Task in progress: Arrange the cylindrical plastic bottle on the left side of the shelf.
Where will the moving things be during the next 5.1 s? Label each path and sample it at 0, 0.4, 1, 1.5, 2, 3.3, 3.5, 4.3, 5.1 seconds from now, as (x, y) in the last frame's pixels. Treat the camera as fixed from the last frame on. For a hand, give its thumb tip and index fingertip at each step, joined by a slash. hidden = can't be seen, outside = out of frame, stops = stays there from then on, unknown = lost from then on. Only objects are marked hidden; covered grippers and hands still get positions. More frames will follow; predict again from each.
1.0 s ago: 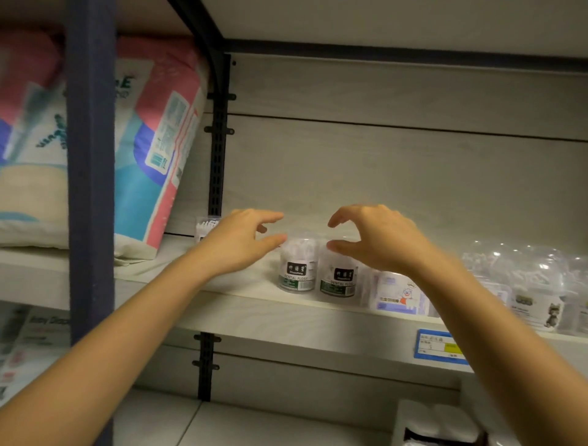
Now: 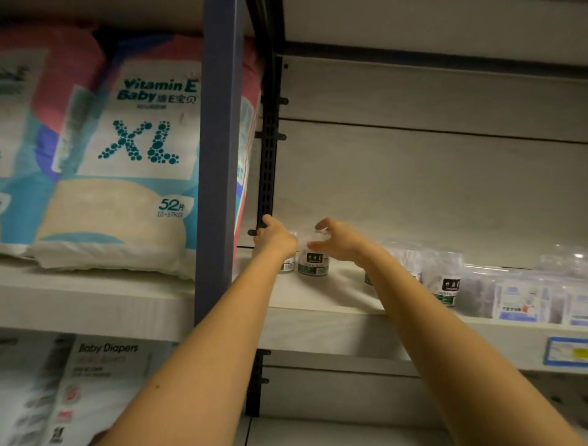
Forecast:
clear cylindrical dental floss bottle: (286, 255) (295, 228) (334, 238) (411, 272) (404, 277) (400, 288) stops
clear cylindrical dental floss bottle: (314, 254) (333, 231) (409, 240) (472, 274) (462, 281) (456, 287) stops
left hand: (291, 237)/(266, 221) (314, 205)/(272, 190) (368, 216)/(325, 200) (454, 249)/(396, 227) (441, 258)/(393, 233) (438, 228)/(410, 248) (425, 201)/(400, 208) (414, 221)/(385, 225) (546, 303)/(493, 246)
right hand: (308, 244)/(318, 225) (327, 217)/(333, 197) (425, 224)/(407, 199) (476, 257)/(460, 227) (459, 266)/(452, 238) (436, 238)/(418, 244) (432, 217)/(416, 219) (442, 234)/(424, 240) outside/(529, 273)

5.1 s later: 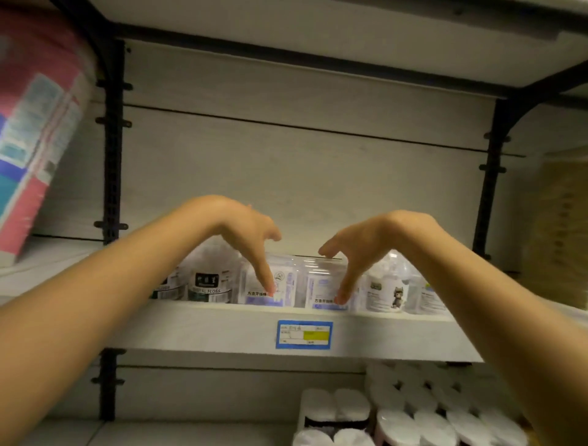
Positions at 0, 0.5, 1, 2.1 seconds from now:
left hand: (280, 287)/(282, 235) (270, 287)/(269, 262) (273, 292)/(271, 262) (297, 250)/(272, 257)
right hand: (331, 300)/(319, 262) (330, 300)/(318, 267) (327, 302)/(319, 270) (316, 213)/(317, 233)

